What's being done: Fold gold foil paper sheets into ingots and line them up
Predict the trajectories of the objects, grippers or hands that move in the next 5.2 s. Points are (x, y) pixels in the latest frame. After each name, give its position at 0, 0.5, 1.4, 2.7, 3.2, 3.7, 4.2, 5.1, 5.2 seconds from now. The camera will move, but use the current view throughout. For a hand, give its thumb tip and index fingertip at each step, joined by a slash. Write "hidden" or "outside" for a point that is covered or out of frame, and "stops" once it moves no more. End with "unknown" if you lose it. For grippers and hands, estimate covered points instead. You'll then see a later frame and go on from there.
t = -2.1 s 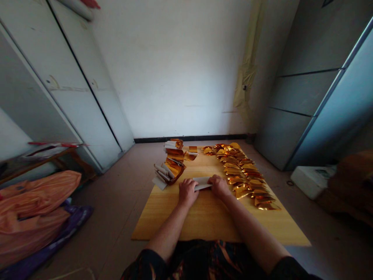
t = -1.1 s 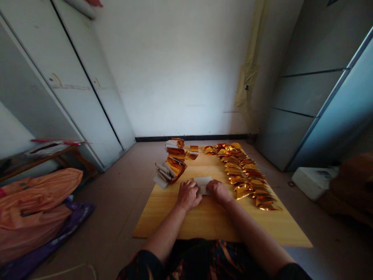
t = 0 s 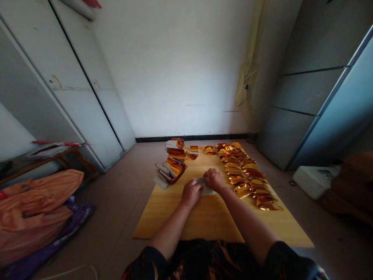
left hand: (198, 189)/(202, 189) (197, 189)/(202, 183) (202, 195)/(203, 192) (200, 192)/(202, 190) (200, 193)/(202, 190) (199, 188)/(201, 190) stops
right hand: (208, 180)/(205, 178) (207, 184)/(207, 185) (212, 189)/(209, 191) (206, 192)/(206, 191) (205, 190)/(204, 192) (207, 188)/(203, 189) stops

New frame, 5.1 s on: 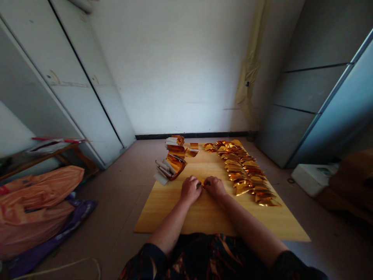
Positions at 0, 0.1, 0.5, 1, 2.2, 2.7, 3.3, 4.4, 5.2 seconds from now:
right hand: (207, 185)/(204, 185) (207, 185)/(204, 185) (207, 185)/(204, 185) (209, 185)/(204, 184) (207, 187)/(203, 188) (205, 187)/(201, 185) (204, 176)/(203, 168) (203, 185)/(201, 186) (202, 183)/(201, 185)

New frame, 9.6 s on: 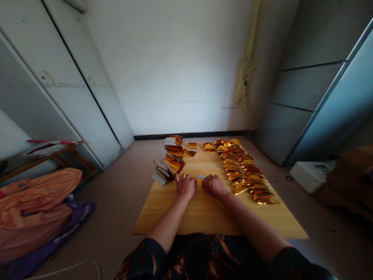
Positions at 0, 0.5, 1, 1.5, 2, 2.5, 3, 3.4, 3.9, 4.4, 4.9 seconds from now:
left hand: (195, 181)/(196, 183) (197, 185)/(196, 183) (195, 183)/(197, 183) (197, 186)/(201, 183) (199, 189)/(203, 183) (198, 190)/(199, 186) (199, 190)/(203, 184) (200, 190)/(202, 185) (200, 190)/(203, 185) (198, 184)/(198, 184) (194, 185)/(196, 183)
right hand: (204, 185)/(205, 187) (202, 184)/(202, 186) (206, 182)/(205, 184) (206, 182)/(205, 184) (207, 181)/(205, 182) (204, 180)/(206, 180) (204, 181)/(207, 179) (205, 181)/(207, 178) (206, 181)/(206, 178) (206, 181)/(206, 182) (203, 190)/(200, 187)

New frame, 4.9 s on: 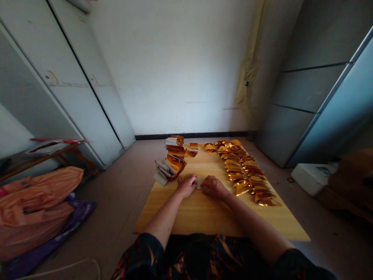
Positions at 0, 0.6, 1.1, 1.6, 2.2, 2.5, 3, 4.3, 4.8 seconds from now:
right hand: (204, 190)/(201, 187) (201, 188)/(200, 187) (201, 187)/(200, 186) (201, 185)/(198, 187) (204, 187)/(198, 186) (201, 186)/(196, 185) (201, 187)/(197, 187) (202, 184)/(199, 183) (202, 182)/(200, 180)

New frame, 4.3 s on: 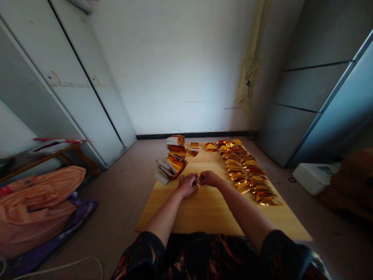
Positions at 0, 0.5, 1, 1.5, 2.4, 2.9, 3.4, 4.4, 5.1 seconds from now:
left hand: (197, 186)/(199, 179) (196, 185)/(198, 179) (197, 183)/(197, 177) (195, 185)/(199, 182) (197, 187)/(198, 184) (197, 187)/(198, 184) (197, 187)/(198, 183) (195, 188)/(197, 182) (191, 180)/(196, 178)

